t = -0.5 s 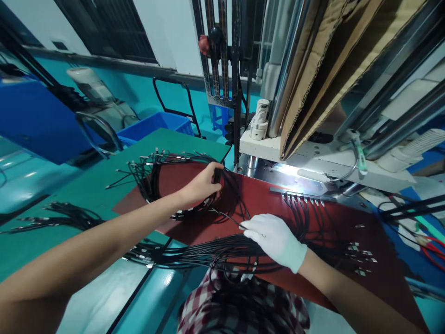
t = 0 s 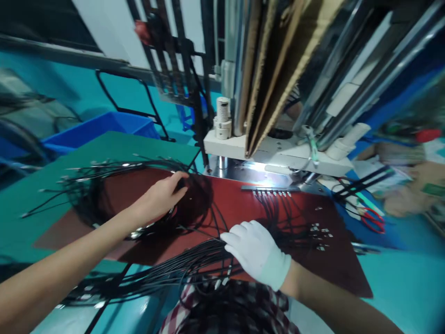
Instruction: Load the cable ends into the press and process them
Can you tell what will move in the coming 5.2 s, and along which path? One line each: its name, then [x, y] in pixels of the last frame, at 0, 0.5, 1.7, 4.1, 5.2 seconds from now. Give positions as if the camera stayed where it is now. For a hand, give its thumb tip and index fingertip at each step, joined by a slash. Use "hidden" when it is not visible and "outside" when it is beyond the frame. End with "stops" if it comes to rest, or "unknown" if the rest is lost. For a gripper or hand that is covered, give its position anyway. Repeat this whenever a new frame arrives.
single black cable with metal tip: [205, 232] [225, 238] [242, 203] [207, 225] [207, 225]
right hand: [228, 248]/[225, 242] [252, 254]/[248, 244] [276, 206]/[268, 205] unknown

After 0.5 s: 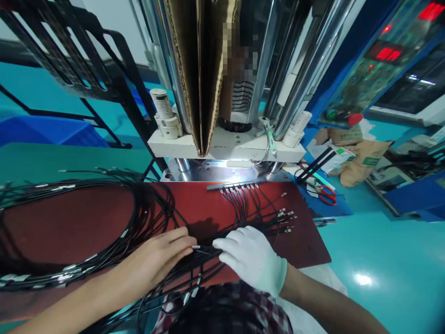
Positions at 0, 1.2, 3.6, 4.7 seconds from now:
single black cable with metal tip: [188, 247] [203, 205] [166, 238] [166, 238]
right hand: [218, 256]/[214, 247] [232, 202]/[225, 202] unknown

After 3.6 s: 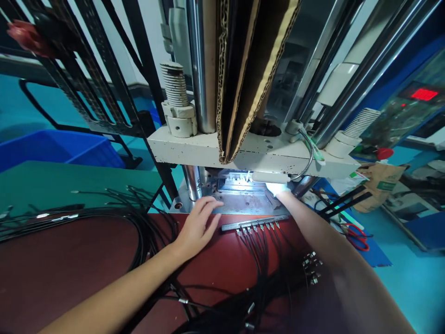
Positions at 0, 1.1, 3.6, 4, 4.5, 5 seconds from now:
bare slotted metal fixture bar: hidden [224, 209] [250, 215] [244, 209] stops
left hand: [218, 216]/[225, 204] [217, 212]/[219, 207] [237, 218]/[240, 213] [236, 211]/[242, 208] [236, 209]/[237, 211] [233, 203]/[238, 205]

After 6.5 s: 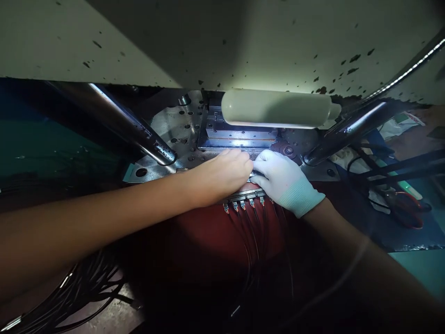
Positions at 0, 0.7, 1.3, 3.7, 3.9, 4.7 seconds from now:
metal fixture bar with attached cables: [245, 196] [245, 196] [256, 198] hidden [238, 124] hidden
bare slotted metal fixture bar: [250, 175] [233, 172] [243, 173] [243, 173] [243, 173] hidden
left hand: [250, 178]/[240, 179] [210, 178]/[216, 169] [228, 178]/[234, 170] unknown
right hand: [252, 174]/[255, 174] [253, 175]/[248, 169] [305, 190]/[305, 191] [203, 194]/[190, 195] [253, 253]/[245, 215] [194, 210]/[184, 200]

